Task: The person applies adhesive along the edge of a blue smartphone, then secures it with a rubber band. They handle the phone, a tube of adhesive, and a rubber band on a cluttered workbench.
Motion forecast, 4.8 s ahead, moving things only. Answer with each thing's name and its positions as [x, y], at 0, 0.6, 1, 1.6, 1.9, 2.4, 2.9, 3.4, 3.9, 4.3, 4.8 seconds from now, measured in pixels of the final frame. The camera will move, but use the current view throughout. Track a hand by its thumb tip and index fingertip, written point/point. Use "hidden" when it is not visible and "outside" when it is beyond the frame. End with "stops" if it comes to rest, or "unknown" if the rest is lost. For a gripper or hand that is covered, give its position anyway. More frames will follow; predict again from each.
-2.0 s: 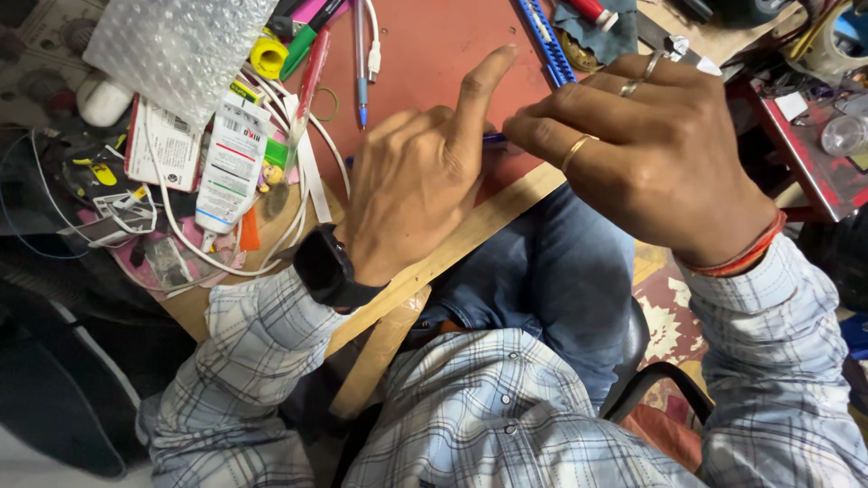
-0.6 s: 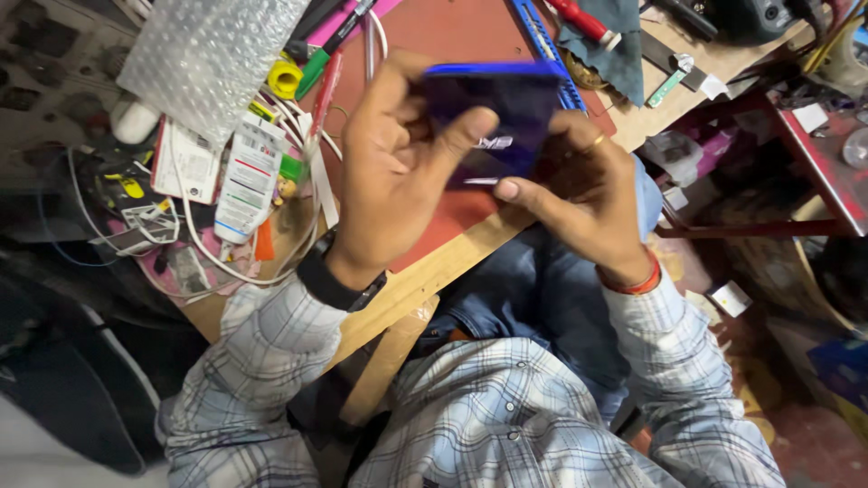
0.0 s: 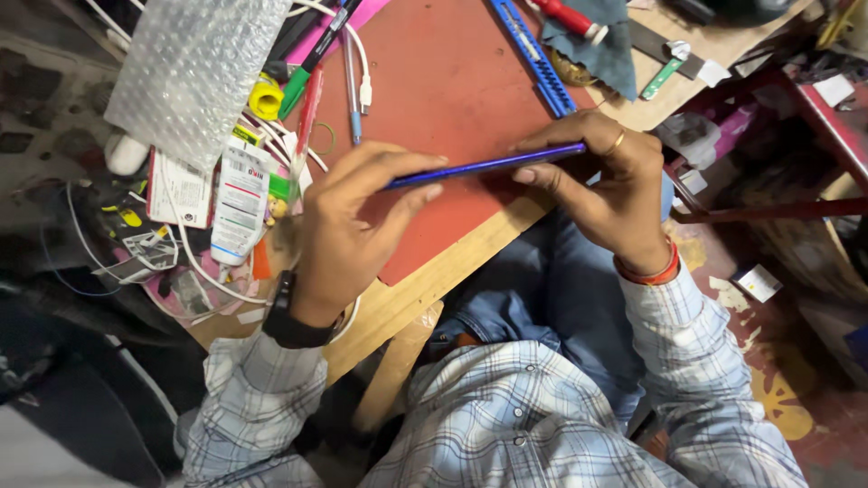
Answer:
blue smartphone: [481, 165] [436, 144] [382, 151] [323, 123] [322, 103] [281, 91] [140, 87] outside outside outside outside
left hand: [435, 187]/[440, 156] [399, 162]/[398, 126] [342, 165]/[338, 132] [286, 148]/[282, 112] [267, 129]/[265, 99] [227, 120]/[221, 89] [136, 122]/[102, 79] outside outside outside outside
right hand: [525, 167]/[538, 144] [467, 145]/[487, 108] [406, 145]/[425, 126] [364, 109]/[392, 89] [372, 95]/[408, 64] [337, 81]/[370, 52] [116, 102]/[111, 31] outside outside outside outside

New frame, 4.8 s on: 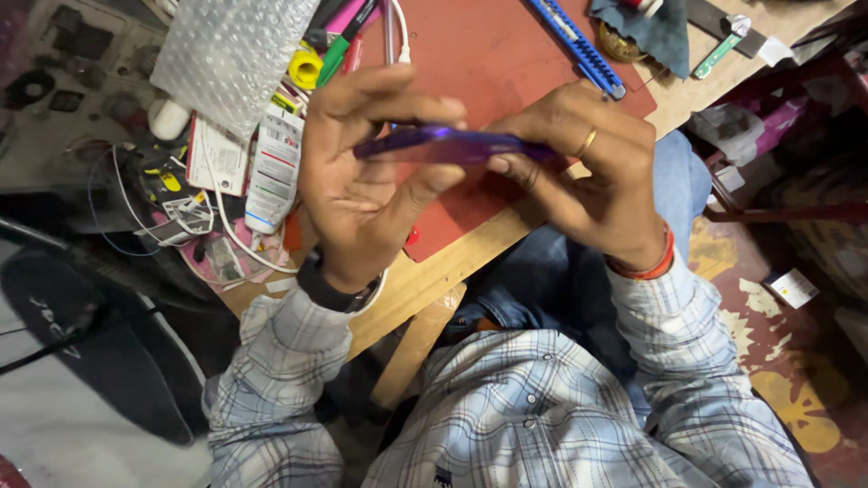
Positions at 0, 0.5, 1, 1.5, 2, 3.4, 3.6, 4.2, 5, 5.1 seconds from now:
blue smartphone: [458, 146] [459, 174] [435, 167] [413, 122] [429, 110] [481, 146] [480, 147] [447, 141] [453, 122] [453, 121]
left hand: [443, 171]/[401, 101] [484, 161]/[480, 129] [478, 137]/[452, 92] [442, 93]/[431, 69] [448, 85]/[431, 47] [492, 116]/[491, 74] [488, 115]/[488, 77] [472, 82]/[467, 31] [483, 133]/outside [480, 129]/outside
right hand: [493, 161]/[502, 131] [513, 152]/[517, 120] [503, 136]/[507, 101] [493, 134]/[499, 101] [505, 143]/[514, 112] [551, 103]/[564, 69] [542, 101]/[558, 66] [545, 105]/[570, 32] [535, 79]/[557, 3] [555, 67]/outside

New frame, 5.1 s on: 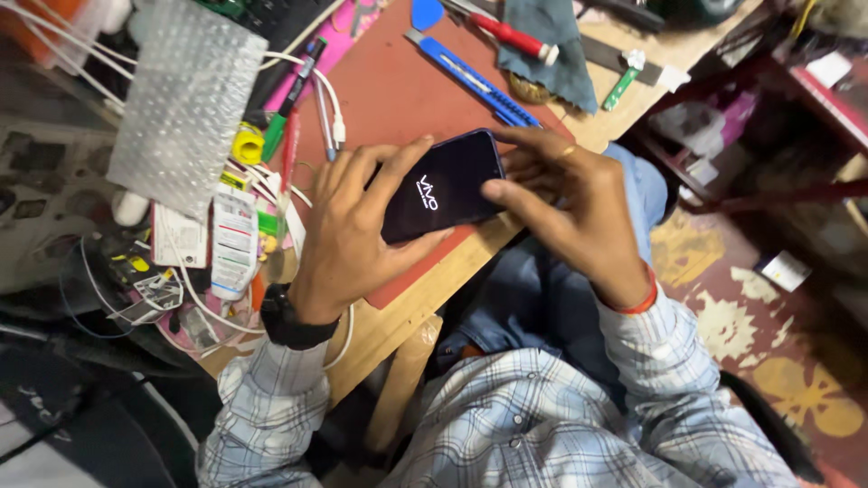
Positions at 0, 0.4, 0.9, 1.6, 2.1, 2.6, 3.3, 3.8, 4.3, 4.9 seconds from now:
blue smartphone: [431, 191] [458, 157] [447, 151] stops
white adhesive tube: [233, 244] [233, 244] [233, 244] [233, 244] [233, 244] [233, 244] [577, 344] [776, 333] [826, 342] [781, 304]
bubble wrap pouch: [186, 108] [186, 108] [184, 104] [573, 338] outside hidden hidden hidden hidden hidden
left hand: [446, 231]/[427, 137] [454, 233]/[413, 139] [214, 187]/[141, 148] [430, 404]/[444, 396] [327, 272]/[302, 251] [286, 236]/[176, 180] [557, 369]/[602, 304] [760, 411]/[774, 311] [734, 400]/[793, 344] [647, 327]/[675, 304]
right hand: [495, 186]/[499, 135] [519, 112]/[523, 73] [618, 144]/[615, 170] [639, 352]/[650, 334] unknown

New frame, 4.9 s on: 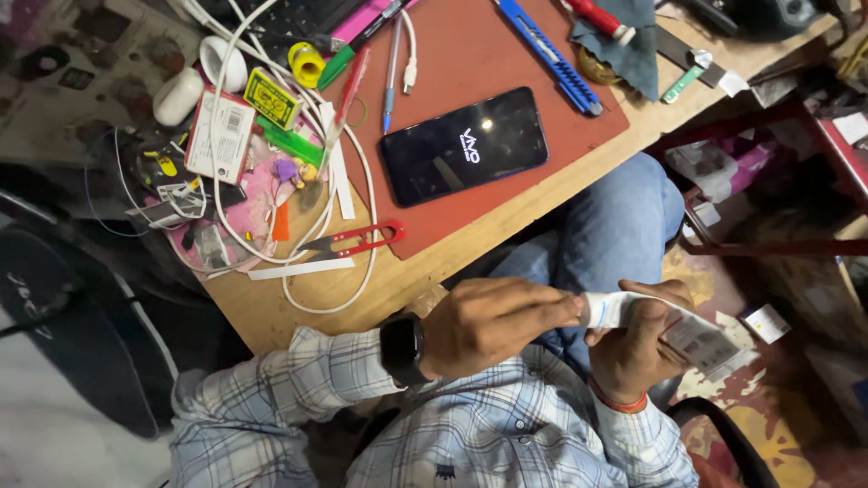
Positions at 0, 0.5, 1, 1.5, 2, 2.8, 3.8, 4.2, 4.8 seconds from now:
blue smartphone: [464, 145] [464, 145] [464, 145] [464, 145] [464, 145] [439, 172] [430, 180] stops
white adhesive tube: [659, 323] [656, 314] [669, 296] [721, 217] [739, 180] [655, 129] [641, 130] stops
small white tube cap: hidden [577, 292] [578, 280] hidden hidden [423, 41] stops
left hand: [552, 322]/[573, 304] [545, 293]/[562, 279] [578, 277]/[566, 254] [469, 102]/[467, 103] [548, 87]/[526, 4] [558, 89]/outside [550, 94]/outside [551, 93]/outside [552, 93]/outside
right hand: [658, 306]/[633, 291] [632, 288]/[638, 271] [630, 264]/[606, 241] [698, 176]/[652, 172] [719, 131]/[667, 130] [625, 83]/[646, 46] [606, 87]/[633, 42] [603, 86]/[628, 43] [606, 80]/[633, 40]

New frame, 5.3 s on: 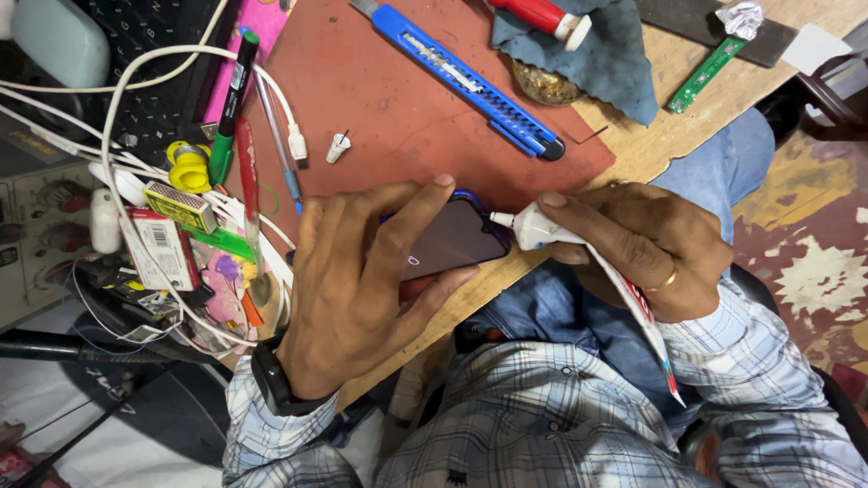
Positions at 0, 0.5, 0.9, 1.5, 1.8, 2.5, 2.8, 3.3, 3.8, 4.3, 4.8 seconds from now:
blue smartphone: [414, 247] [417, 248] [414, 249] [418, 250] [420, 249] [420, 249] [421, 248] [422, 256] [426, 271] [431, 288] [436, 294]
white adhesive tube: [608, 272] [609, 275] [623, 281] [623, 285] [627, 283] [655, 276] [766, 217] [838, 245] [668, 336] [636, 328] [672, 283]
left hand: [469, 273]/[438, 182] [470, 275]/[443, 181] [475, 276]/[444, 186] [474, 277]/[443, 189] [477, 278]/[446, 189] [472, 281]/[441, 198] [469, 289]/[440, 205] [471, 309]/[435, 228] [469, 324]/[434, 267] [472, 343]/[440, 289] [474, 344]/[456, 294]
right hand: [540, 233]/[556, 205] [553, 227]/[563, 202] [551, 232]/[562, 208] [553, 235]/[562, 212] [554, 233]/[568, 213] [608, 204]/[594, 192] [748, 195]/[733, 149] [856, 254]/[755, 191] [549, 304]/[656, 249] [518, 308]/[614, 247] [545, 284]/[684, 200]

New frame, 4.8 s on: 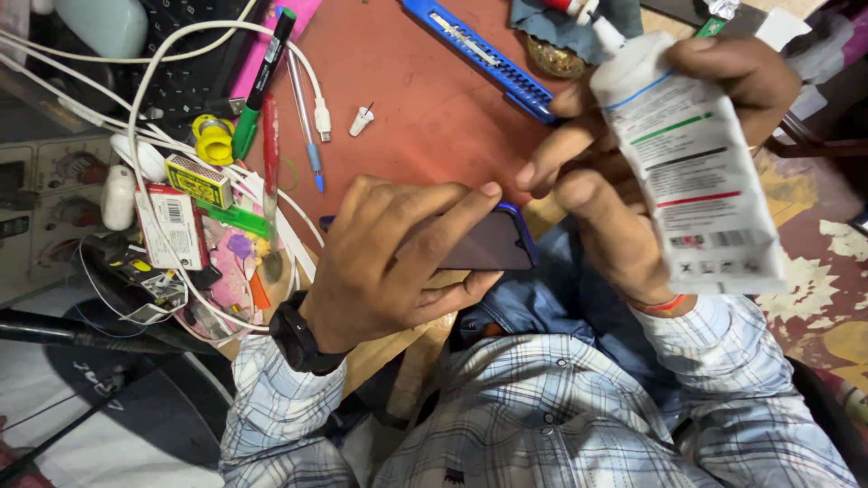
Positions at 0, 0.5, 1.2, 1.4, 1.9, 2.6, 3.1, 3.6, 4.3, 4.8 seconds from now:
blue smartphone: [448, 244] [452, 239] [424, 221] [419, 230] [415, 254] [349, 291] [304, 319] [304, 321] stops
white adhesive tube: [685, 163] [748, 164] [718, 199] [711, 214] [739, 231] [505, 377] [446, 410] [444, 408] [456, 403] [457, 405]
left hand: [495, 261]/[487, 188] [499, 260]/[488, 185] [484, 239]/[450, 161] [483, 243]/[457, 172] [425, 266]/[404, 234] [345, 315]/[303, 294] [310, 344]/[255, 340] [315, 346]/[255, 340] [321, 344]/[258, 345] [321, 342]/[259, 343]
right hand: [567, 182]/[693, 85] [631, 175]/[711, 73] [578, 199]/[732, 113] [643, 238]/[713, 144] [753, 243]/[724, 168] [479, 344]/[485, 269] [438, 340]/[406, 326] [431, 333]/[400, 324] [446, 328]/[409, 319] [441, 337]/[404, 323]

